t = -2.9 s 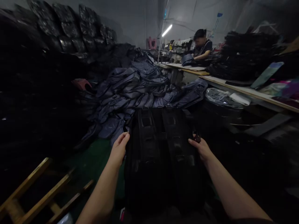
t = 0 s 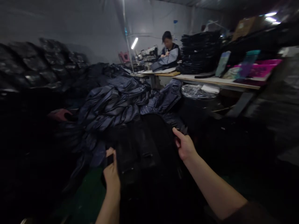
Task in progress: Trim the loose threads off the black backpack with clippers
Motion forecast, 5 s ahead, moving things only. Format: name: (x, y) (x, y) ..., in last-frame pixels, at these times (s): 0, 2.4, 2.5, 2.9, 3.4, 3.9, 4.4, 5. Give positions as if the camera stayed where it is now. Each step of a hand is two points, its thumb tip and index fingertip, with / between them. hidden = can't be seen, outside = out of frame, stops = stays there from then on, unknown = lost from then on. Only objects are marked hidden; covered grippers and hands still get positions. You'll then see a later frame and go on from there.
black backpack: (147, 168) (144, 161) (142, 165) (139, 165) (129, 162) (124, 166) (122, 166) (128, 170)
small thread clippers: (178, 139) (148, 171) (145, 179) (172, 167) (238, 137) (150, 132) (151, 122) (145, 125)
right hand: (174, 129)/(179, 140) (147, 168)/(147, 163) (143, 175)/(148, 169) (147, 180)/(149, 172) (199, 128)/(196, 119) (148, 136)/(150, 138) (151, 133)/(152, 130) (142, 136)/(141, 131)

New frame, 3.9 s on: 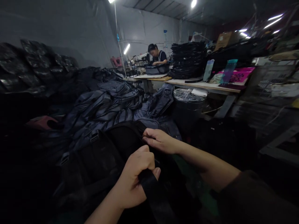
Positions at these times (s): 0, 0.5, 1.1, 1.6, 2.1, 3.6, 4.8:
black backpack: (119, 174) (117, 175) (123, 179) (116, 179) (122, 179) (146, 188) (154, 192)
small thread clippers: (145, 136) (146, 126) (140, 129) (144, 125) (147, 126) (168, 155) (189, 161)
left hand: (157, 169)/(146, 177) (151, 162)/(144, 171) (146, 166)/(151, 161) (144, 163)/(151, 154) (135, 161)/(141, 154) (116, 194)/(114, 195) (121, 208)/(120, 204)
right hand: (144, 140)/(146, 143) (147, 137)/(147, 134) (137, 141)/(136, 136) (143, 139)/(143, 134) (143, 138)/(143, 134) (162, 159)/(162, 156) (183, 166)/(189, 170)

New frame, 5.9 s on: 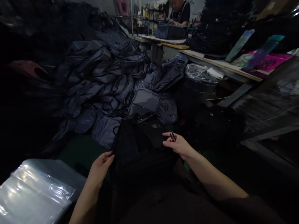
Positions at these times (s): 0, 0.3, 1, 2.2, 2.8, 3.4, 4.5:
black backpack: (144, 149) (144, 151) (144, 153) (145, 149) (146, 146) (145, 148) (151, 145)
small thread clippers: (172, 136) (180, 139) (155, 172) (180, 151) (186, 141) (178, 144) (178, 142)
left hand: (115, 155)/(114, 152) (116, 156)/(114, 153) (115, 156)/(114, 153) (149, 165)/(150, 161) (150, 168)/(152, 163) (150, 168)/(153, 164) (159, 141)/(157, 136)
right hand: (163, 143)/(163, 135) (169, 143)/(169, 138) (158, 168)/(154, 166) (176, 154)/(177, 157) (181, 137)/(182, 143) (174, 145)/(180, 150) (173, 143)/(172, 148)

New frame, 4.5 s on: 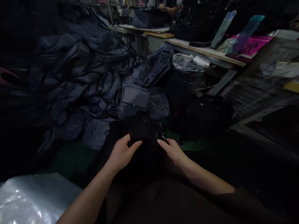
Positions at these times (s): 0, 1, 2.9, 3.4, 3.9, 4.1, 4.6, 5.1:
black backpack: (135, 146) (129, 123) (85, 175) (87, 166) (88, 161) (81, 159) (67, 168) (94, 135)
small thread clippers: (165, 139) hidden (114, 119) (112, 121) (122, 134) (121, 148) (130, 135) (137, 116)
left hand: (142, 142)/(141, 136) (69, 96)/(79, 90) unknown
right hand: (159, 141)/(159, 146) (144, 64)/(140, 77) (112, 129)/(100, 119) (112, 121)/(112, 116) (112, 136)/(114, 129) (107, 156)/(118, 160) (116, 138)/(125, 141) (129, 106)/(138, 121)

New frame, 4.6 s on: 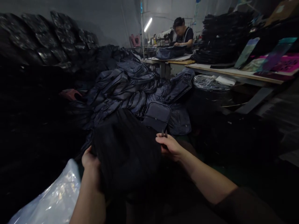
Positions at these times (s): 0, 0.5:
black backpack: (126, 152) (140, 135)
small thread clippers: (164, 138) (170, 124)
right hand: (155, 138)/(160, 142) (165, 117)/(170, 128)

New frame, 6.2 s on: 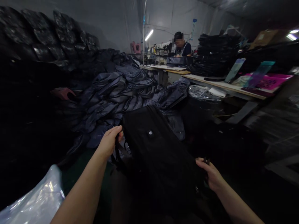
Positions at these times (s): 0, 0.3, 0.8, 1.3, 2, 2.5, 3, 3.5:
black backpack: (159, 159) (156, 158) (161, 159) (165, 157) stops
small thread clippers: (206, 162) (203, 163) (205, 162) (204, 138) (194, 116) (194, 118) (189, 119) (187, 117)
left hand: (123, 128)/(122, 136) (121, 129)/(120, 136) (129, 130)/(130, 135) (171, 136)/(169, 142) (191, 138)/(188, 144) (155, 126)/(155, 128) (165, 133)/(163, 123) (182, 144)/(190, 141)
right hand: (197, 161)/(201, 168) (194, 163)/(200, 171) (196, 162)/(201, 168) (193, 136)/(191, 134) (184, 117)/(191, 120) (183, 117)/(189, 121) (181, 117)/(187, 122) (178, 117)/(183, 122)

